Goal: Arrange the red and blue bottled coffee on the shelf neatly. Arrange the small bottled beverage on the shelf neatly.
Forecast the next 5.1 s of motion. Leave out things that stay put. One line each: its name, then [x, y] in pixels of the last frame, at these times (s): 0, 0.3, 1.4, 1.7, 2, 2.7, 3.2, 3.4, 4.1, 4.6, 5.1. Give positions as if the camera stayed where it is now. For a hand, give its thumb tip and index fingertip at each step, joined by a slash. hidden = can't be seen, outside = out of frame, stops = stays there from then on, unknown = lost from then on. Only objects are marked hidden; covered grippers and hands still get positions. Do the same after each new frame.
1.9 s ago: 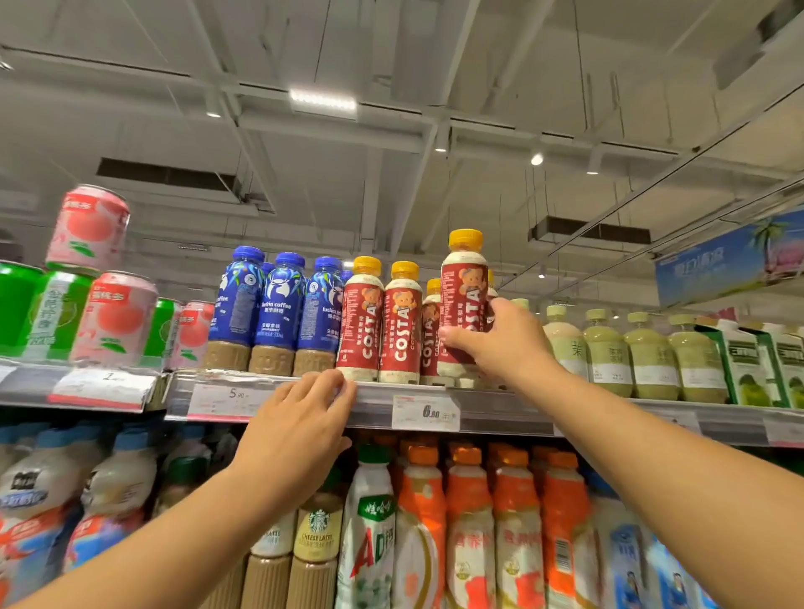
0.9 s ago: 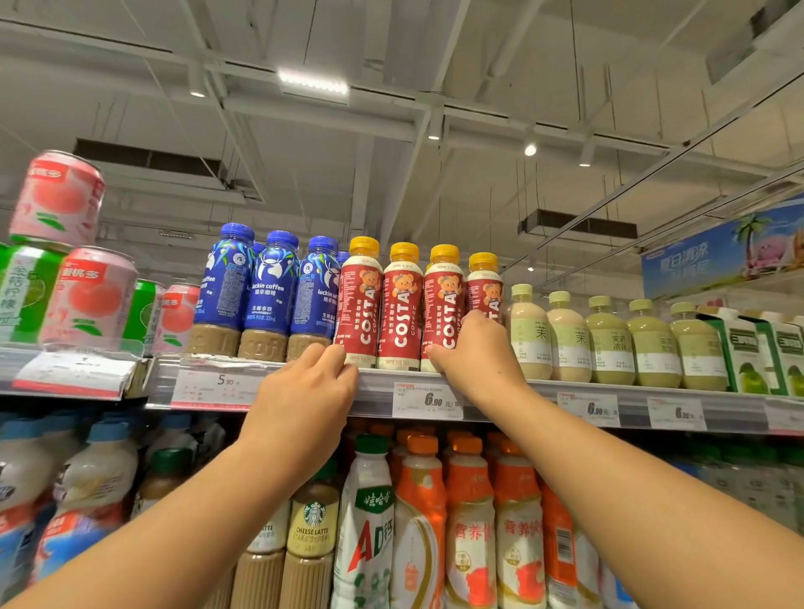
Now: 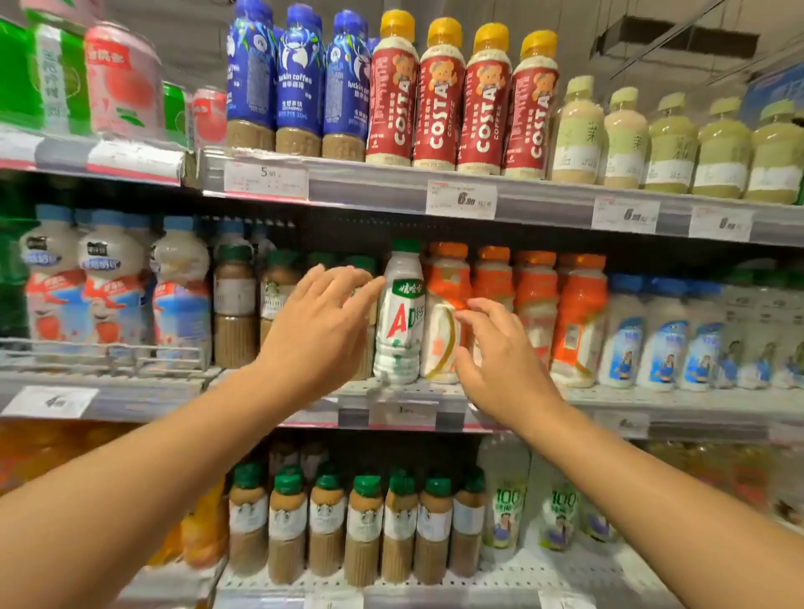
left hand: [354, 324]/[368, 279] [305, 456]/[327, 409] outside outside outside outside outside outside outside outside outside
right hand: [461, 348]/[458, 313] [464, 427]/[462, 378] outside outside outside outside outside outside outside outside outside

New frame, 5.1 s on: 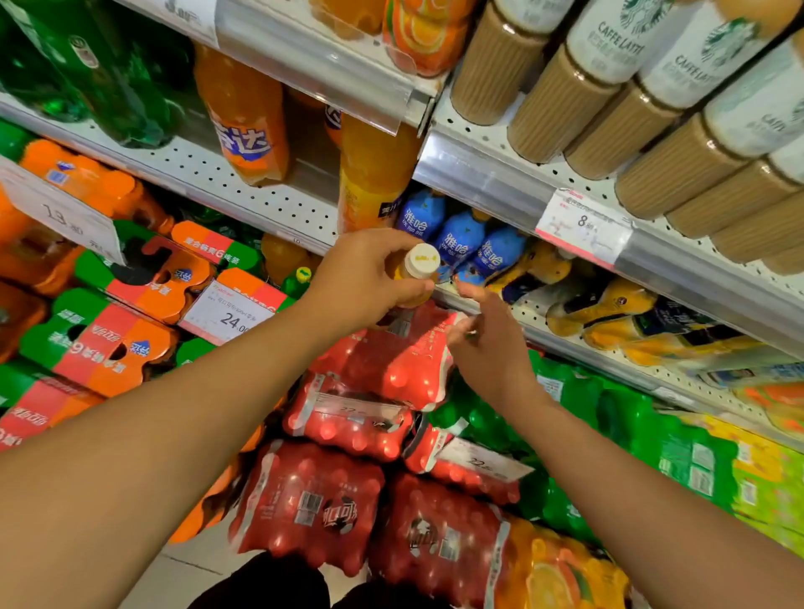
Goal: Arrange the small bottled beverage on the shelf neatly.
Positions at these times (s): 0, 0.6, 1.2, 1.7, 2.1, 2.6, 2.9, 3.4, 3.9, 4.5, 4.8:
small yellow bottle with white cap: [413, 274] [586, 364] [594, 315] [565, 293] [565, 294] [557, 293] stops
left hand: [431, 285]/[425, 249] [632, 386]/[622, 336] [510, 280]/[569, 222] [500, 278]/[574, 221] [503, 277]/[574, 220] [491, 282]/[579, 220] [497, 285]/[581, 221] [496, 284]/[580, 220] [493, 287]/[578, 222] [520, 315]/[564, 238] [427, 381]/[439, 315]
right hand: [454, 329]/[456, 288] [562, 385]/[582, 329] [604, 324]/[638, 297] [568, 287]/[590, 296] [572, 289]/[595, 297] [649, 295]/[646, 316] unknown

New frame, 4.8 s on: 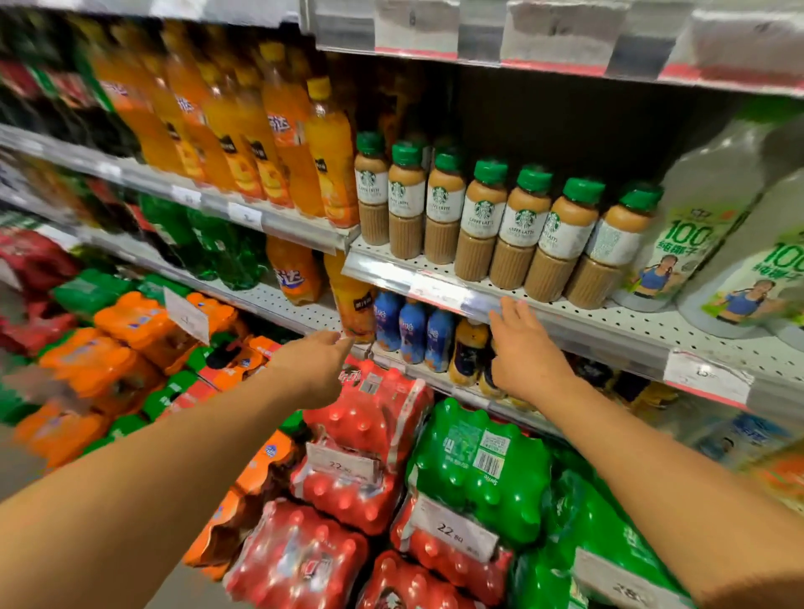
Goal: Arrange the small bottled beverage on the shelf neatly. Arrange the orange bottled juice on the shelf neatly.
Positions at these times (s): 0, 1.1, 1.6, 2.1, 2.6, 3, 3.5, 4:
Minute Maid orange juice bottle: [157, 113] [157, 113] [157, 113] [157, 113] [157, 113] [157, 113] [160, 117] [137, 125]
orange Fanta bottle: [290, 136] [290, 136] [290, 136] [290, 136] [290, 136] [290, 136] [285, 141] [246, 144]
left hand: [330, 375]/[348, 343] [173, 84]/outside [158, 94]/[180, 2] [175, 176]/[179, 130] [133, 99]/[134, 77] [144, 98]/[141, 88] [151, 87]/[141, 56] [125, 98]/[118, 90]
right hand: [502, 357]/[494, 306] [228, 39]/outside [250, 71]/[257, 28] [272, 105]/[277, 26] [215, 133]/[234, 72] [241, 84]/[282, 45] [255, 87]/[296, 68] [209, 102]/[229, 94]

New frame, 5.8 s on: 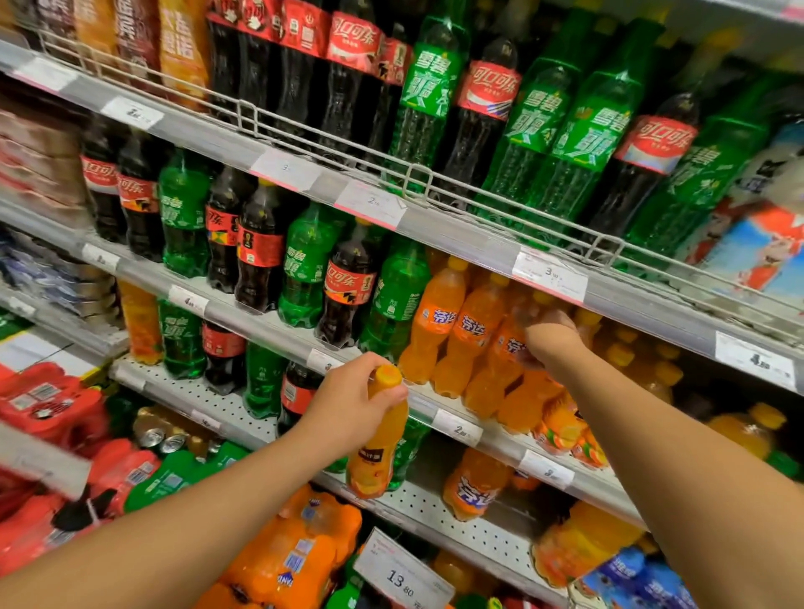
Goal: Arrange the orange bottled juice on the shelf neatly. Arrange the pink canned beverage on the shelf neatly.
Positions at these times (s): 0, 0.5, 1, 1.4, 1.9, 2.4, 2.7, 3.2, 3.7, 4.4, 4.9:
Minute Maid orange juice bottle: [378, 433] [423, 438] [653, 521] [767, 489] [720, 451] [690, 445] [689, 442] [692, 443] outside stops
left hand: [406, 384]/[399, 382] [463, 388]/[455, 381] [720, 461]/[702, 458] [626, 371]/[658, 307] [586, 359]/[656, 306] [579, 360]/[658, 307] [578, 365]/[654, 307] [582, 364]/[661, 306] [661, 305]/[694, 269] outside outside

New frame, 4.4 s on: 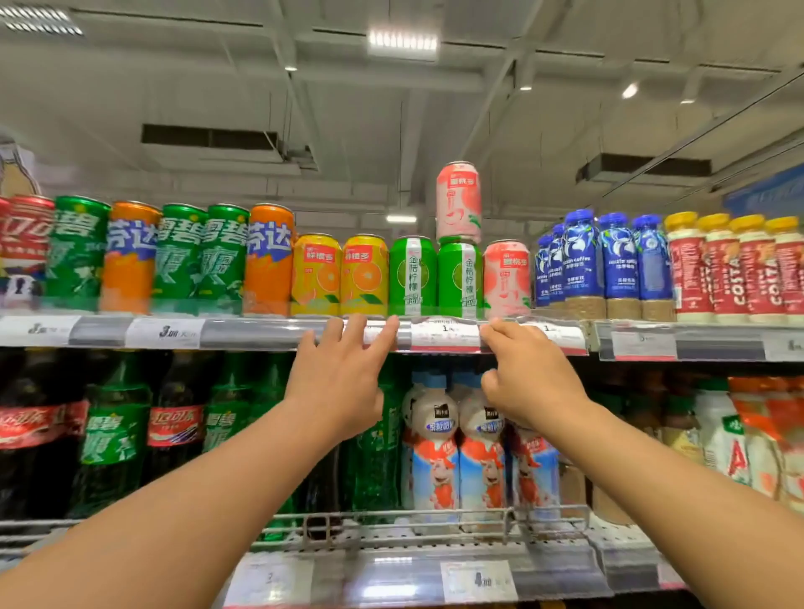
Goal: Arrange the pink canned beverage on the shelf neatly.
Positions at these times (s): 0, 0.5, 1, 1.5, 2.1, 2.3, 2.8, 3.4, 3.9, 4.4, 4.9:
pink peach drink can: [459, 202] [459, 202] [454, 200] [523, 172] [560, 238] [556, 262] [551, 281] stops
left hand: [377, 384]/[392, 314] [391, 356]/[381, 347] [386, 351]/[383, 342] [382, 352]/[385, 350] [390, 356]/[390, 352] [390, 356]/[390, 352] [387, 361]/[388, 357] [388, 360]/[390, 360] [367, 369]/[381, 332] outside/[272, 541] outside/[183, 526]
right hand: [490, 370]/[483, 331] [467, 203]/[486, 180] [438, 199]/[465, 169] [496, 165]/[532, 122] [535, 230]/[570, 192] [533, 251]/[565, 218] [526, 274]/[553, 239] [525, 290]/[554, 233] [468, 380]/[458, 325] [460, 407]/[457, 328] [357, 576]/[350, 491]

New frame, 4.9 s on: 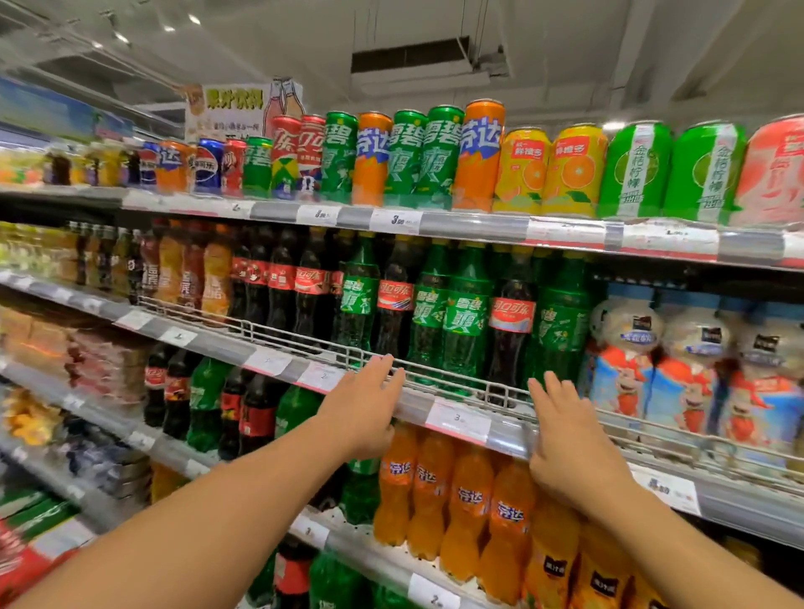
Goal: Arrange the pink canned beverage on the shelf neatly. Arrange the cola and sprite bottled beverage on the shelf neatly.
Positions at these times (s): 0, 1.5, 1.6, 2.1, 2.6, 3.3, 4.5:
Coca-Cola bottle with yellow cap: [511, 321] [511, 321] [511, 321] [501, 319] [505, 323] [494, 323] [474, 303]
left hand: [393, 422]/[403, 362] [402, 413]/[396, 365] [401, 414]/[397, 364] [396, 403]/[401, 365] stops
right hand: [530, 437]/[532, 374] [500, 431]/[533, 382] [506, 422]/[532, 378] [494, 251]/[517, 279] [503, 263]/[524, 274] [487, 266]/[502, 285] [473, 233]/[494, 258]

